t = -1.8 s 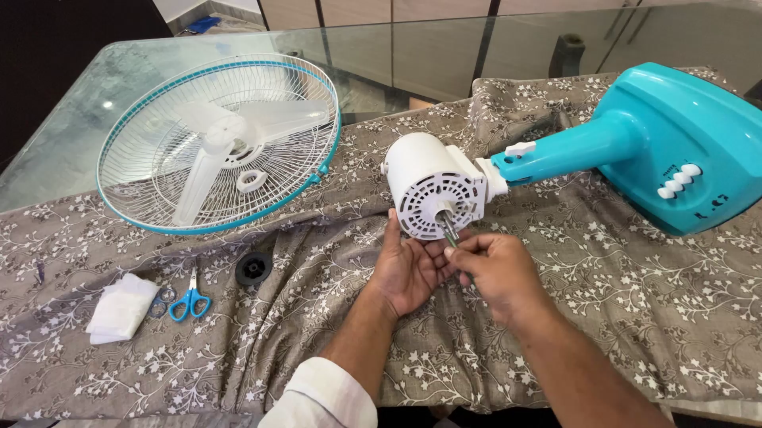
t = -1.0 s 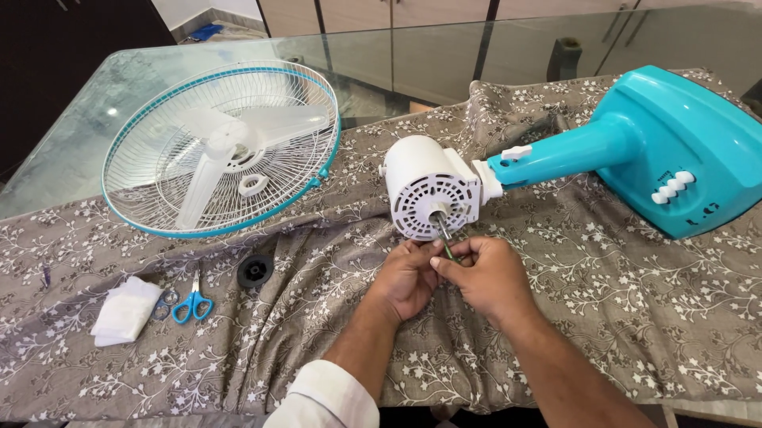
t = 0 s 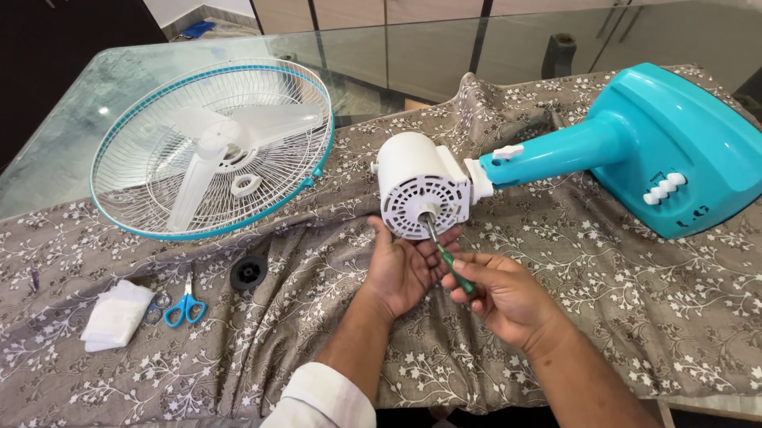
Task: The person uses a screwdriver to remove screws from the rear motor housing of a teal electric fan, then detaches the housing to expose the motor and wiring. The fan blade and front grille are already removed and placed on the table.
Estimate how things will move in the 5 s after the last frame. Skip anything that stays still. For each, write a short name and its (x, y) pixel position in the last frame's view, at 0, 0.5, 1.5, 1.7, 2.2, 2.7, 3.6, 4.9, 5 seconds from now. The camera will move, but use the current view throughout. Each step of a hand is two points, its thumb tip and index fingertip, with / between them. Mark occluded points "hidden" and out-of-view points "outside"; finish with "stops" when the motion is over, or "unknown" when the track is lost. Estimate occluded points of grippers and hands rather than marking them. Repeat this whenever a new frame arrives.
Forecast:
green screwdriver: (451, 263) (450, 254) (467, 251) (461, 252) (458, 257) (463, 251) (463, 259) (471, 255) (465, 252)
left hand: (369, 213)/(444, 218) (382, 213)/(446, 219) stops
right hand: (462, 263)/(453, 263) (446, 266)/(453, 261) (462, 250)/(479, 269) (454, 255)/(466, 263) (443, 259)/(464, 253) (456, 252)/(466, 251) (452, 260)/(465, 268) (467, 257)/(466, 243) (460, 258)/(466, 240)

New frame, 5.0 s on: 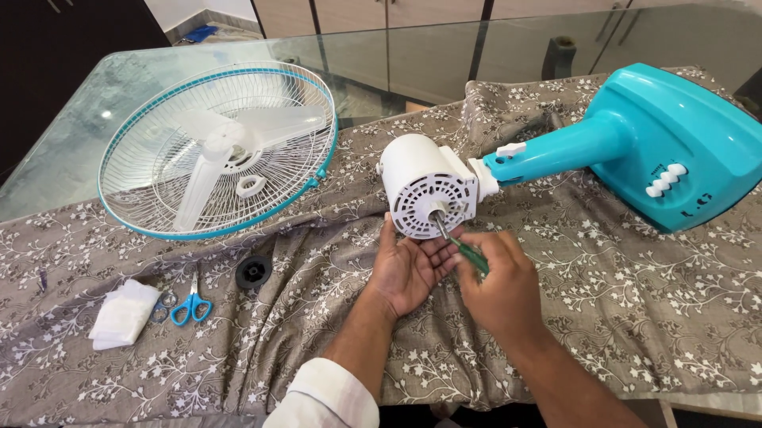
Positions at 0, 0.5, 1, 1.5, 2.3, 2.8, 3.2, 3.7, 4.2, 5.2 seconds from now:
green screwdriver: (464, 250) (460, 248) (461, 244) (464, 255) (470, 250) (474, 260) (463, 257) (453, 249) (451, 258) (469, 254)
right hand: (459, 256)/(466, 238) (460, 254)/(466, 248) (469, 242)/(477, 258) (459, 256)/(462, 253) (473, 260)/(479, 264) (466, 268)/(470, 256) (460, 267)/(464, 256) (452, 261)/(447, 260) (449, 258)/(438, 263) (446, 251)/(459, 249)

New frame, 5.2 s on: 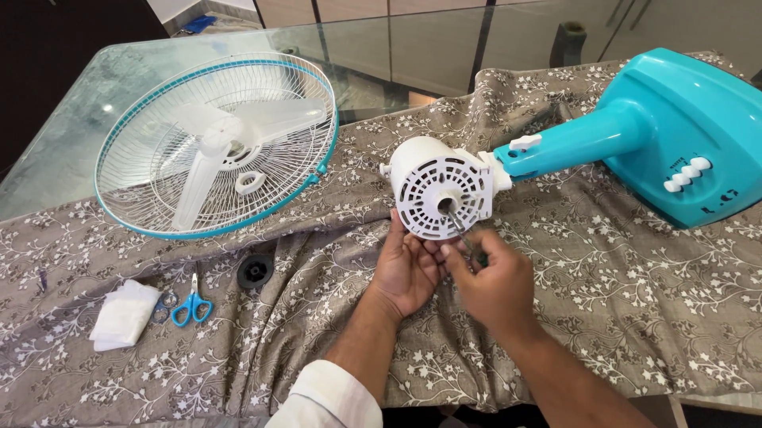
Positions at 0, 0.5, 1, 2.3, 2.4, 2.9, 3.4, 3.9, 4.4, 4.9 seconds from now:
green screwdriver: (473, 253) (461, 240) (464, 247) (515, 257) (516, 258) (504, 273) (501, 267) (545, 236) (546, 250) (547, 268)
round white vented motor cover: (444, 199) (445, 199) (444, 201) (439, 230) (439, 230) (439, 230) (439, 230) (439, 230) (439, 230) (445, 232)
left hand: (389, 213)/(440, 226) (391, 209)/(433, 229) (390, 210)/(443, 221) (415, 248)/(385, 220) (411, 243)/(388, 221) (465, 278)/(462, 268) (357, 280)/(350, 277) (323, 292)/(308, 279) (430, 260)/(398, 200) (441, 264)/(421, 206)
right hand: (450, 250)/(462, 248) (439, 228)/(453, 217) (448, 241)/(458, 237) (485, 256)/(485, 253) (485, 255)/(483, 250) (470, 276)/(471, 275) (476, 263)/(476, 269) (538, 243)/(551, 222) (489, 247)/(506, 205) (476, 249)/(470, 209)

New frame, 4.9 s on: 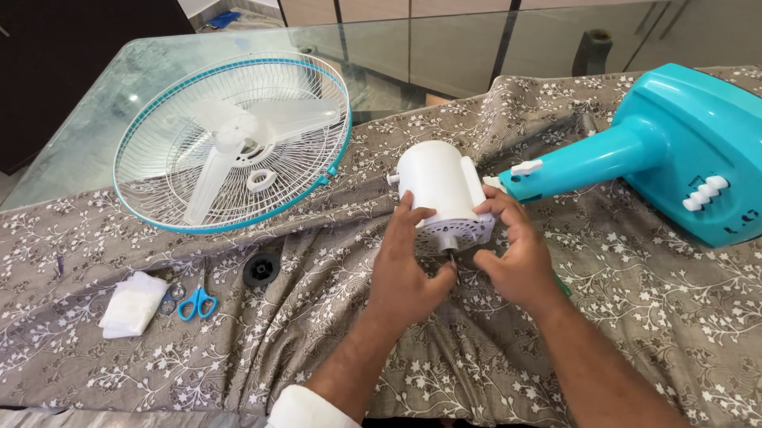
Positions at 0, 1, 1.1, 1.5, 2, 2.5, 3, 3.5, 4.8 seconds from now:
left hand: (444, 268)/(426, 208) (457, 261)/(459, 201) (458, 259)/(459, 200) (463, 271)/(459, 198) (462, 275)/(410, 196) (470, 292)/(423, 217) (468, 286)/(419, 230) (470, 293)/(403, 211) (463, 280)/(404, 206)
right hand: (481, 254)/(476, 214) (479, 245)/(484, 212) (479, 242)/(485, 213) (470, 227)/(488, 218) (451, 242)/(469, 207) (446, 247)/(462, 217) (453, 248)/(484, 199) (485, 240)/(481, 231) (491, 229)/(472, 227)

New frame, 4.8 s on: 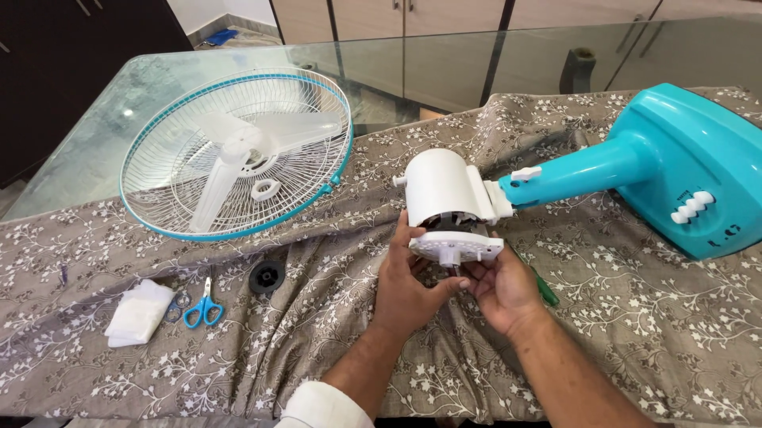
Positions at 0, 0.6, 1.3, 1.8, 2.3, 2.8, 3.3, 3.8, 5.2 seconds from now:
round white vented motor cover: (454, 247) (449, 246) (447, 254) (459, 264) (458, 269) (459, 296) (269, 285) (221, 296) (222, 302)
left hand: (469, 287)/(409, 216) (462, 277)/(419, 223) (460, 275)/(422, 234) (472, 292)/(442, 245) (469, 300)/(422, 254) (465, 328)/(428, 296) (273, 297)/(256, 293) (261, 317)/(218, 297) (354, 292)/(340, 271)
right hand: (493, 238)/(474, 236) (498, 224)/(459, 236) (499, 233)/(456, 247) (476, 274)/(476, 265) (471, 277)/(479, 263) (502, 297)/(481, 274) (480, 285)/(470, 288) (477, 285)/(469, 291) (453, 279)/(469, 284)

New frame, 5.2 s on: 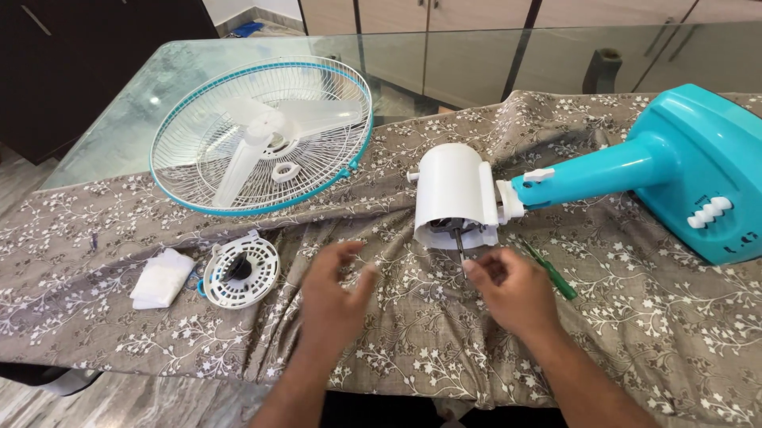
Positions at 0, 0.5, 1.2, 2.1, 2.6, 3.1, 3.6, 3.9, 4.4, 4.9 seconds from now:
teal table fan body with white motor: (604, 170) (606, 170) (616, 178) (621, 177) (621, 185) (634, 190) (649, 196) (658, 197) (629, 189) (644, 196)
left hand: (370, 272)/(359, 252) (409, 272)/(389, 239) (409, 269)/(382, 228) (447, 231)/(410, 213) (469, 225)/(424, 224) (472, 231)/(430, 222) (477, 243)/(450, 226) (430, 226)/(457, 219) (416, 235)/(461, 219) (405, 220)/(460, 222)
right hand: (469, 268)/(484, 274) (462, 237)/(455, 258) (485, 277)/(481, 306) (521, 248)/(546, 224) (556, 227)/(543, 226) (540, 235)/(521, 229) (551, 230)/(532, 216) (557, 228)/(539, 217) (541, 224)/(516, 219) (546, 221)/(530, 213)

